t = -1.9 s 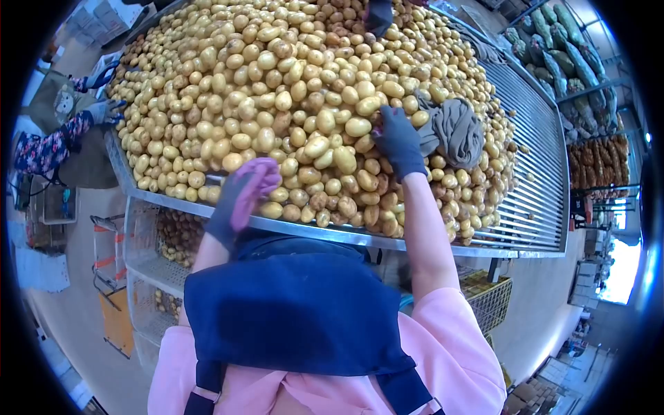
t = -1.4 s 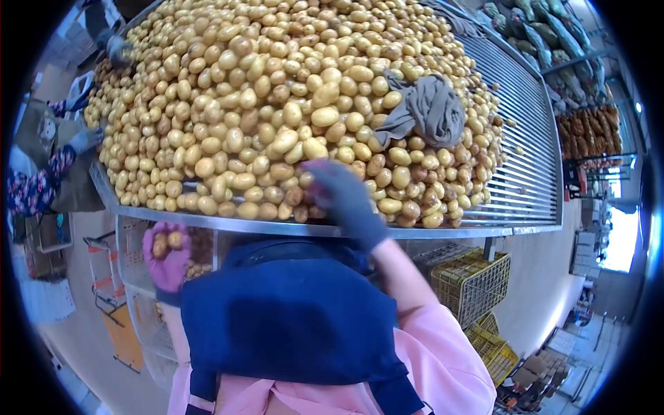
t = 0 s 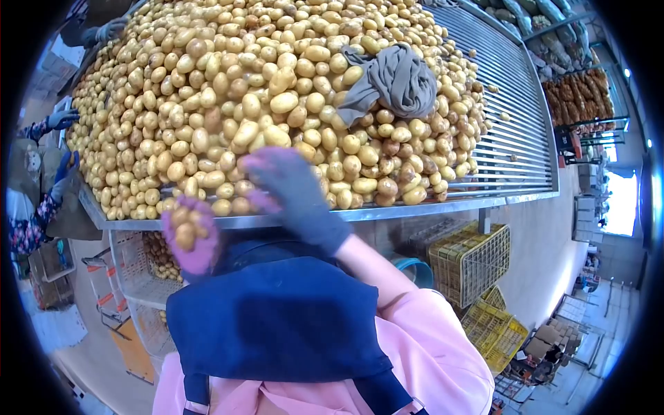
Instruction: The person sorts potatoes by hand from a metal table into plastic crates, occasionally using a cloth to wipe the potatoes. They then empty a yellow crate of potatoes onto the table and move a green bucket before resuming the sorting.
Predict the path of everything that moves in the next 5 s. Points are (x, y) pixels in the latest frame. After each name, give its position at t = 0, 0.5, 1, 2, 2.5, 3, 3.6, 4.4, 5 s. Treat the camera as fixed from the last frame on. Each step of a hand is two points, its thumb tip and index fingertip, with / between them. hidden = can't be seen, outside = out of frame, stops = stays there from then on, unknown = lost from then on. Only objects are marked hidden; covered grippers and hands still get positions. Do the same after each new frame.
handful of yellow-brown potatoes: hidden hidden hidden hidden (253, 172) (141, 283) hidden hidden hidden
pair of brownish potatoes: hidden hidden hidden hidden hidden (141, 279) (128, 283) hidden hidden
left hand: (166, 225)/(182, 206) (139, 246)/(136, 236) (267, 192)/(272, 180) (307, 182)/(304, 165) (240, 167)/(246, 152) (131, 288)/(134, 268) (125, 293)/(126, 281) (125, 220)/(106, 214) (88, 152)/(87, 149)
right hand: (261, 194)/(257, 163) (375, 167)/(375, 133) (376, 162)/(380, 138) (330, 151)/(303, 140) (289, 149)/(264, 143) (129, 272)/(127, 265) (115, 270)/(118, 280) (187, 182)/(174, 159) (193, 171)/(194, 157)

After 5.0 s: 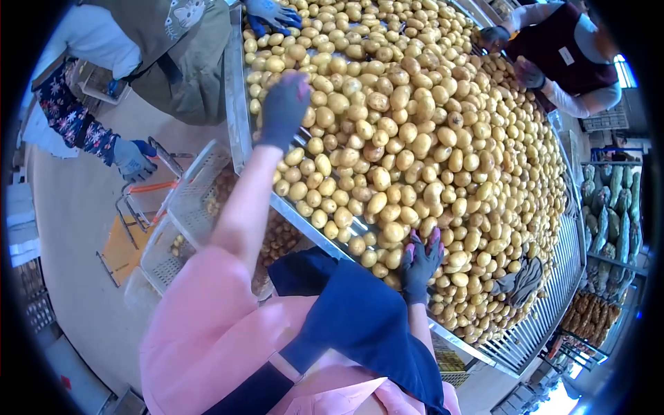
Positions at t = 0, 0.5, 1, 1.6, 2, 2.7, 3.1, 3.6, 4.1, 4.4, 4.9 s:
oval yellow potato: hidden hidden hidden hidden hidden hidden hidden hidden hidden (403, 175) (316, 269)
left hand: (311, 95)/(304, 84) (342, 146)/(345, 127) (369, 119)/(360, 90) (323, 197)/(319, 172) (413, 241)/(424, 214) (360, 230)/(366, 214) (378, 221)/(384, 212) (278, 224)/(275, 210) (395, 180)/(398, 159) (408, 182)/(406, 168) (306, 232)/(337, 221)
right hand: (409, 247)/(414, 234) (412, 241)/(424, 225) (437, 235)/(450, 216) (407, 227)/(410, 206) (523, 271)/(538, 268) (471, 214)/(485, 204) (470, 224)/(482, 218) (451, 214)/(467, 194) (442, 221)/(464, 207) (446, 217)/(452, 196) (383, 244)/(395, 212)

